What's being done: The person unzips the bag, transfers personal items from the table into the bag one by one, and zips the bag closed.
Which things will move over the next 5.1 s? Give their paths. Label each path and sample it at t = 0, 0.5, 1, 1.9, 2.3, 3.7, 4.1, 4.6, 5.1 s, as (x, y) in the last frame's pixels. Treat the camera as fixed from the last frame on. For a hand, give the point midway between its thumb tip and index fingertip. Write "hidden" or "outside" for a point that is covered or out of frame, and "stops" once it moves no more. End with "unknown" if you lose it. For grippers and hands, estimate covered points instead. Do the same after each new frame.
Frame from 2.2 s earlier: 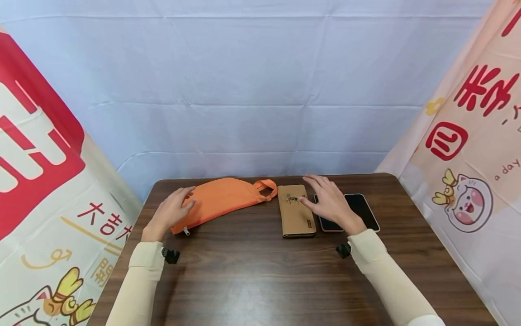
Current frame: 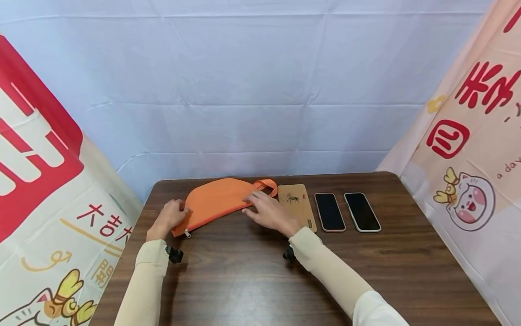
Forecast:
left hand: (194, 209) (195, 214) (195, 216) (194, 215) (194, 216) stops
right hand: (249, 207) (237, 216) (227, 224) (216, 233) (214, 236) (202, 242) (202, 242) (203, 239) (203, 237)

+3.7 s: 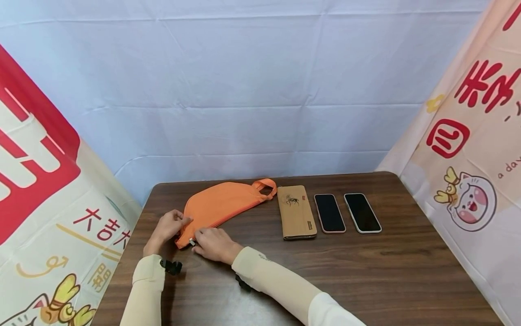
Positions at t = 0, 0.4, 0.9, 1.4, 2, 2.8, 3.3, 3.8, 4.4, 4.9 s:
right hand: (202, 245) (201, 245) (202, 243) (202, 241) (202, 240) (207, 238) (209, 238) (210, 236) (211, 236) (215, 235)

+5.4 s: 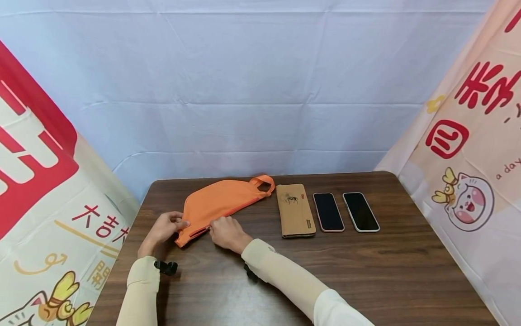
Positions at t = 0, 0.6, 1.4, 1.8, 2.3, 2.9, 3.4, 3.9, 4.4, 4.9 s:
right hand: (219, 229) (219, 229) (222, 227) (224, 226) (226, 224) (230, 221) (234, 218) (236, 217) (237, 217) (240, 215)

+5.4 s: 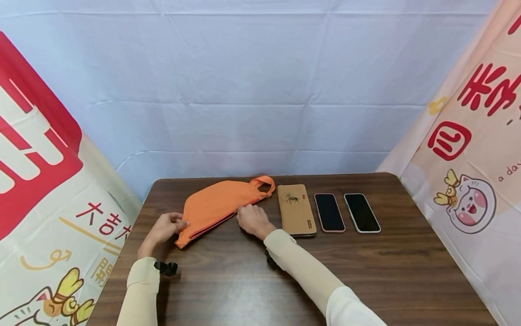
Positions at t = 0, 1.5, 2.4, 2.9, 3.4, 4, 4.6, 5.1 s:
right hand: (245, 213) (252, 209) (257, 206) (257, 205) (264, 204) (265, 201) stops

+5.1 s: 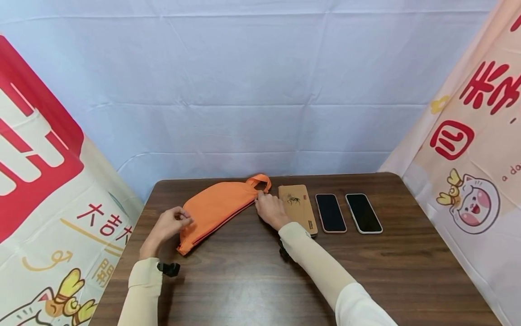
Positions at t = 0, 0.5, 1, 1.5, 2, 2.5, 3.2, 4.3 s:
left hand: (198, 219) (211, 212) (224, 211) (230, 214) stops
right hand: (263, 199) (256, 205) (247, 211) (242, 215) (240, 218) stops

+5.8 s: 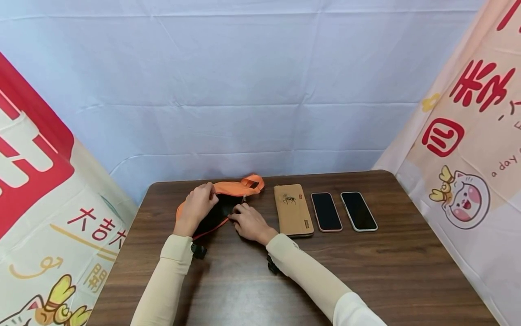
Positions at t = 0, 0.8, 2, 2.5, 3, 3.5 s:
right hand: (237, 219) (237, 219) (237, 220) (237, 219) (247, 210) (260, 201)

